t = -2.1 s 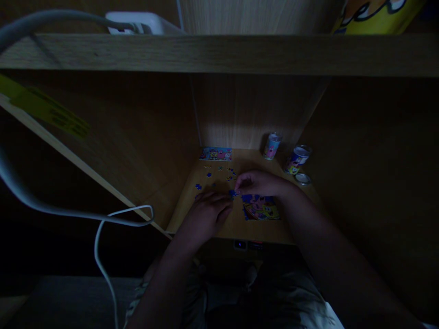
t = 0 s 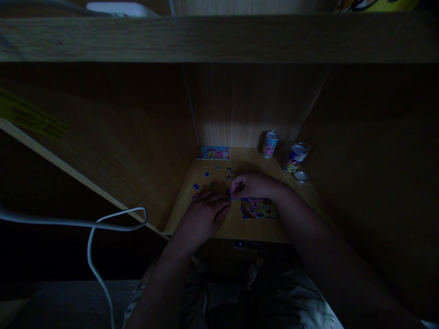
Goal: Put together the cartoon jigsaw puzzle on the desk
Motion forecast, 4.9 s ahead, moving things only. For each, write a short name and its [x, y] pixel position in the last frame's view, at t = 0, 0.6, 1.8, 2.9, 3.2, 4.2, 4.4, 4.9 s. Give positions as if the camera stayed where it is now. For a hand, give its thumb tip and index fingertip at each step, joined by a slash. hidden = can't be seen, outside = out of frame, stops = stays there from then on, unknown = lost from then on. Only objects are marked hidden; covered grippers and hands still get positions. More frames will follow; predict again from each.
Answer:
blue jigsaw piece: [195, 186] [195, 186] [195, 186] [195, 186] [209, 193] [230, 193] [232, 193] [233, 194]
left hand: [229, 209]/[234, 205] [229, 209]/[234, 205] [191, 201]/[198, 188] [196, 198]/[202, 190] [208, 196]/[206, 194] [228, 196]/[227, 194] [225, 196]/[227, 194] [225, 205]/[234, 203]
right hand: [233, 199]/[232, 197] [232, 197]/[231, 196] [241, 175]/[250, 182] [245, 167]/[252, 176] [245, 168]/[252, 176] [233, 192]/[232, 192] [233, 192]/[234, 194] [237, 196]/[241, 197]

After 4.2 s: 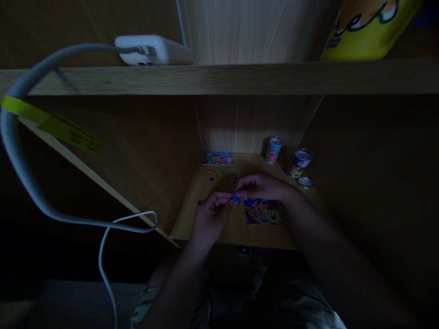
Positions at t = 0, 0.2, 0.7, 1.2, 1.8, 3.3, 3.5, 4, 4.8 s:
left hand: [233, 201]/[232, 199] [229, 201]/[231, 199] [230, 209]/[239, 208] [234, 212]/[242, 208] [245, 219]/[249, 205] [242, 217]/[246, 209] [202, 212]/[209, 203] [219, 212]/[227, 212] [203, 200]/[208, 198]
right hand: [238, 197]/[236, 197] [238, 197]/[239, 198] [242, 201]/[246, 202] [241, 200]/[247, 202] [241, 187]/[251, 192] [243, 182]/[249, 190] [244, 178]/[250, 186] [248, 174]/[255, 181] [254, 168]/[256, 176]

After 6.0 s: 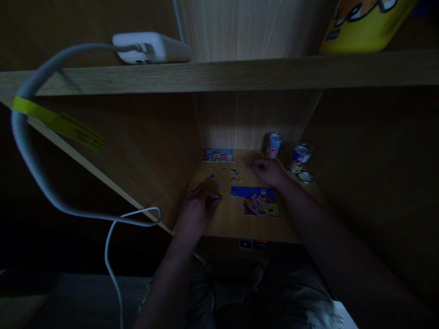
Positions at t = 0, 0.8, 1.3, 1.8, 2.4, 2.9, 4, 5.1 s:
blue jigsaw piece: [217, 196] [221, 198] [222, 197] [224, 197] [225, 199] [215, 196] [235, 198] [234, 197]
left hand: [216, 201]/[215, 200] [217, 202]/[221, 198] [216, 202]/[222, 199] [220, 202]/[222, 204] [223, 203]/[223, 208] [217, 199]/[217, 205] [234, 202]/[234, 207] [233, 201]/[234, 199]

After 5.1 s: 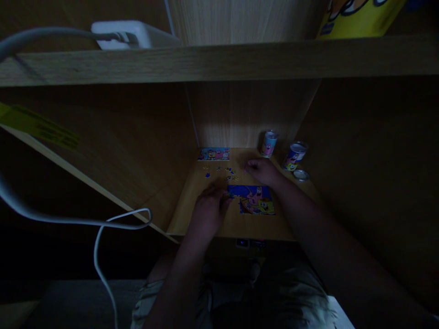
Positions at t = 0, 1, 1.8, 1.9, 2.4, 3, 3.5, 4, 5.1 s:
left hand: [229, 200]/[229, 199] [232, 201]/[233, 200] [232, 201]/[234, 200] [232, 201]/[235, 199] [233, 202]/[233, 198] [238, 208]/[237, 207] [237, 202]/[236, 199] stops
right hand: [244, 167]/[252, 174] [241, 171]/[251, 176] [239, 194]/[241, 190] stops

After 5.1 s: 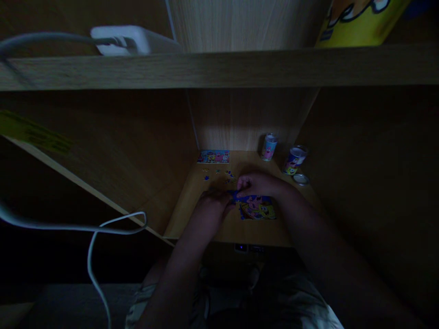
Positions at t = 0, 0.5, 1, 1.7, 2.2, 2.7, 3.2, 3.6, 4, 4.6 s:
left hand: [233, 207]/[233, 203] [231, 202]/[231, 205] [199, 192]/[196, 194] [202, 195]/[200, 198] [198, 195]/[198, 190] [212, 196]/[211, 182] [204, 174]/[206, 174] [212, 172]/[209, 174] [216, 174]/[215, 171] [217, 176]/[220, 176]
right hand: [237, 198]/[239, 192] [237, 198]/[238, 192] [245, 166]/[250, 174] [243, 169]/[252, 177] [247, 168]/[250, 176] [245, 169]/[250, 178] [245, 168]/[251, 177] [245, 169]/[250, 178] [248, 166]/[250, 174] [268, 147]/[261, 161]

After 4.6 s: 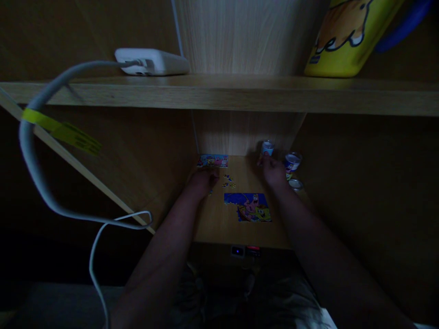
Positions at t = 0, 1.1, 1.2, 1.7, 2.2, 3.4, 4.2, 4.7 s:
right hand: [265, 153]/[259, 166] [259, 156]/[255, 168] [259, 156]/[255, 168] [257, 156]/[254, 169] [256, 157]/[253, 170] [254, 158]/[252, 171] stops

